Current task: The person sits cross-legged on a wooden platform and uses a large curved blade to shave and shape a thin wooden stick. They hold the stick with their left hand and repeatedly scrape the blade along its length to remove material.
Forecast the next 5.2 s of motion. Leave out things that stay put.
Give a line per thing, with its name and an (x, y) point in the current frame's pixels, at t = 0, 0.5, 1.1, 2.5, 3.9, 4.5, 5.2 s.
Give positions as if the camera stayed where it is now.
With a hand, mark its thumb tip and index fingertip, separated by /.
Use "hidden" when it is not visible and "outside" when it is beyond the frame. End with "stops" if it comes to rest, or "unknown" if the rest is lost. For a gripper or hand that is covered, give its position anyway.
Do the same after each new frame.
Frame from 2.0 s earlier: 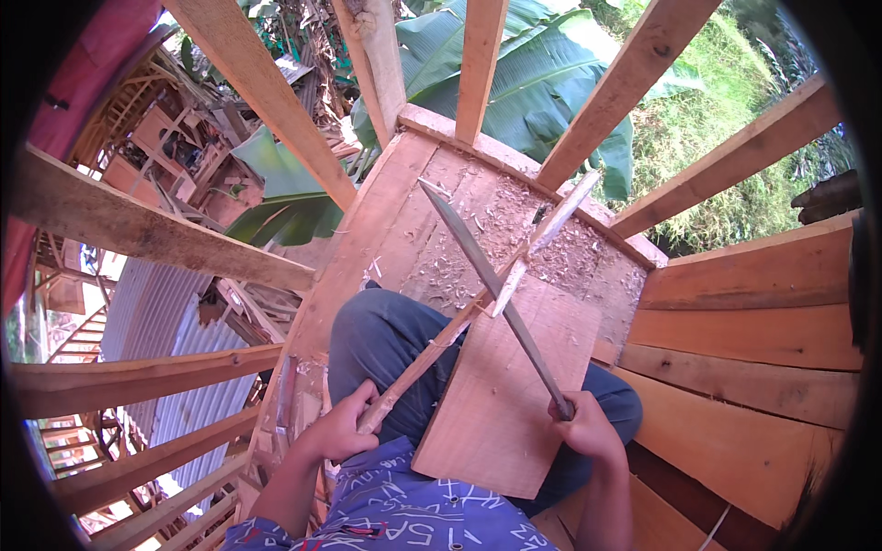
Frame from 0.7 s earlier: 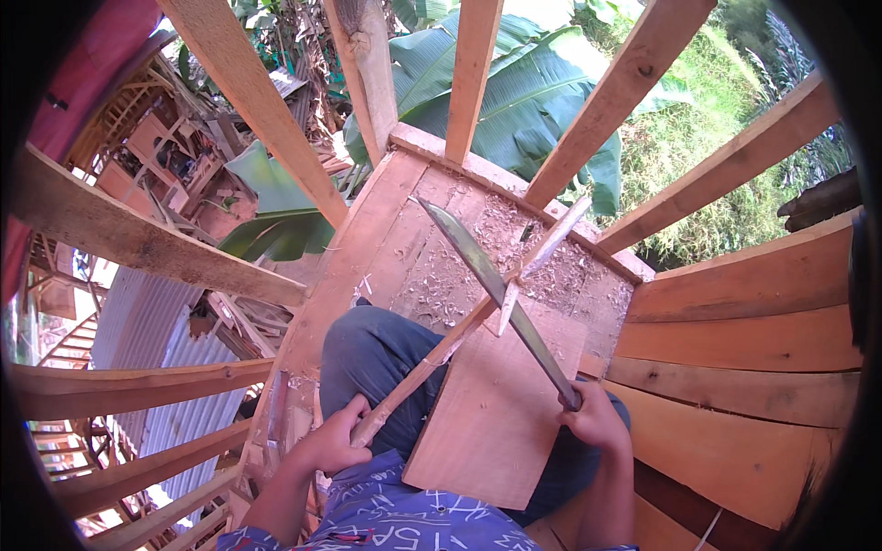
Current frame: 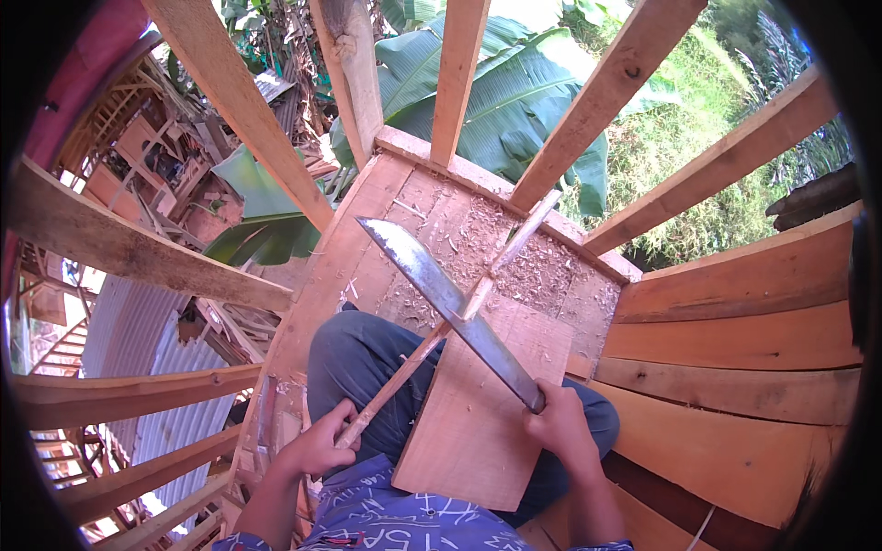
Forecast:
large curved machete: (455, 311) (486, 304) (473, 311) (443, 355) (564, 291) (586, 278) (599, 275)
thin wooden stick: (455, 320) (462, 330) (458, 329) (452, 322) (466, 333) (454, 327) (454, 316)
right hand: (532, 414)/(531, 393) (567, 388)/(575, 382) (570, 391)/(575, 377) (563, 409)/(569, 403) (593, 399)/(595, 397) (600, 394)/(604, 395) (597, 389)/(602, 393)

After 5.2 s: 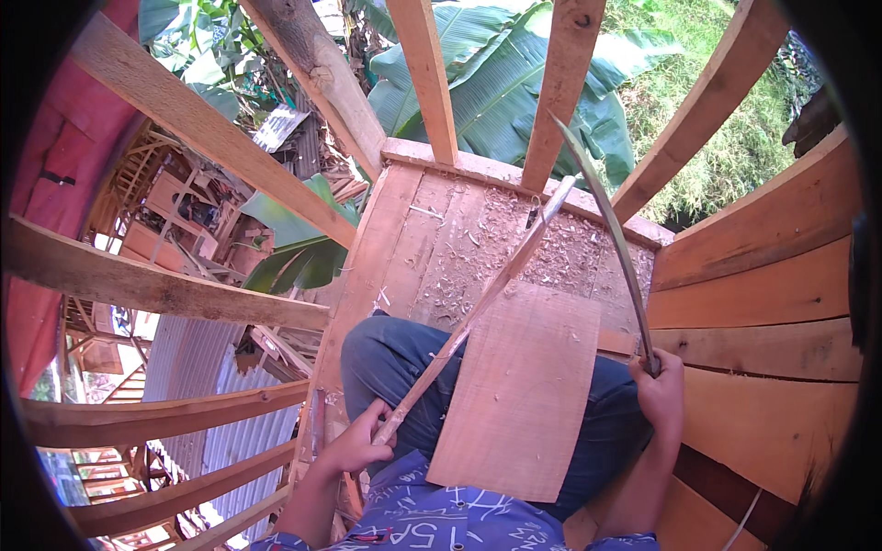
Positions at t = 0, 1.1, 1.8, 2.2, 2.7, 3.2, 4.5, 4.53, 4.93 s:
large curved machete: (619, 245) (605, 216) (519, 279) (529, 273) (498, 293) (567, 248) (494, 291) (492, 275) (489, 293)
thin wooden stick: (480, 309) (472, 306) (471, 315) (477, 310) (476, 312) (487, 307) (470, 318) (466, 315) (461, 316)
right hand: (633, 366)/(639, 371) (564, 395)/(575, 405) (529, 423)/(546, 429) (531, 431)/(546, 443) (513, 431)/(522, 436) (557, 404)/(566, 402) (527, 420)/(545, 418) (528, 421)/(547, 420) (529, 427)/(549, 424)

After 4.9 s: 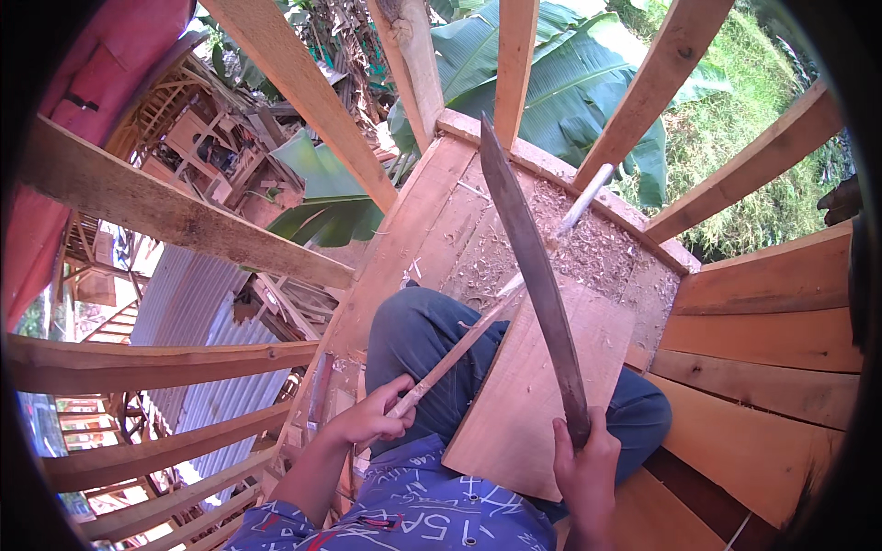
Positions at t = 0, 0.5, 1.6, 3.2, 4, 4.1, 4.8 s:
large curved machete: (540, 282) (536, 292) (563, 300) (528, 300) (571, 300) (570, 300) (567, 289)
thin wooden stick: (502, 302) (501, 298) (511, 305) (512, 309) (523, 311) (523, 311) (515, 304)
right hand: (559, 423)/(578, 422) (555, 427)/(572, 425) (634, 393)/(644, 378) (612, 377)/(617, 372) (645, 366)/(650, 360) (648, 366)/(653, 360) (660, 358)/(666, 358)

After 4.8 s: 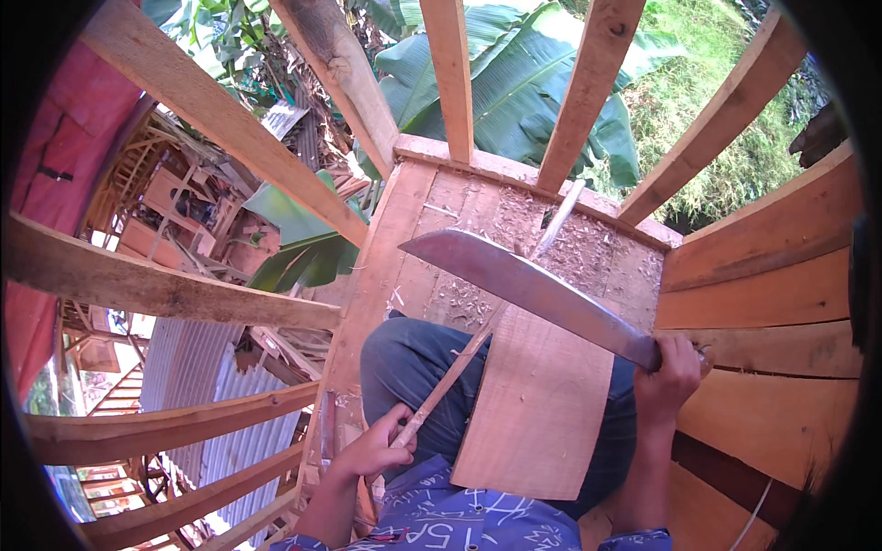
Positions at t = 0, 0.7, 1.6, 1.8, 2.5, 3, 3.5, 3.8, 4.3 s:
large curved machete: (544, 293) (551, 275) (530, 287) (520, 340) (558, 305) (558, 303) (546, 305) stops
left hand: (413, 460)/(417, 427) (412, 458)/(416, 425) (411, 458)/(415, 425) (411, 458)/(416, 425) (411, 459)/(416, 427) (411, 460)/(415, 429) (385, 457)/(409, 432) (378, 455)/(408, 441) (396, 462)/(414, 441)
right hand: (651, 345)/(656, 343) (635, 347)/(643, 343) (612, 367)/(624, 373) (623, 374)/(628, 370) (653, 343)/(656, 345) (657, 328)/(665, 340) (650, 309)/(657, 322) (647, 302)/(653, 314) (636, 305)/(643, 319)

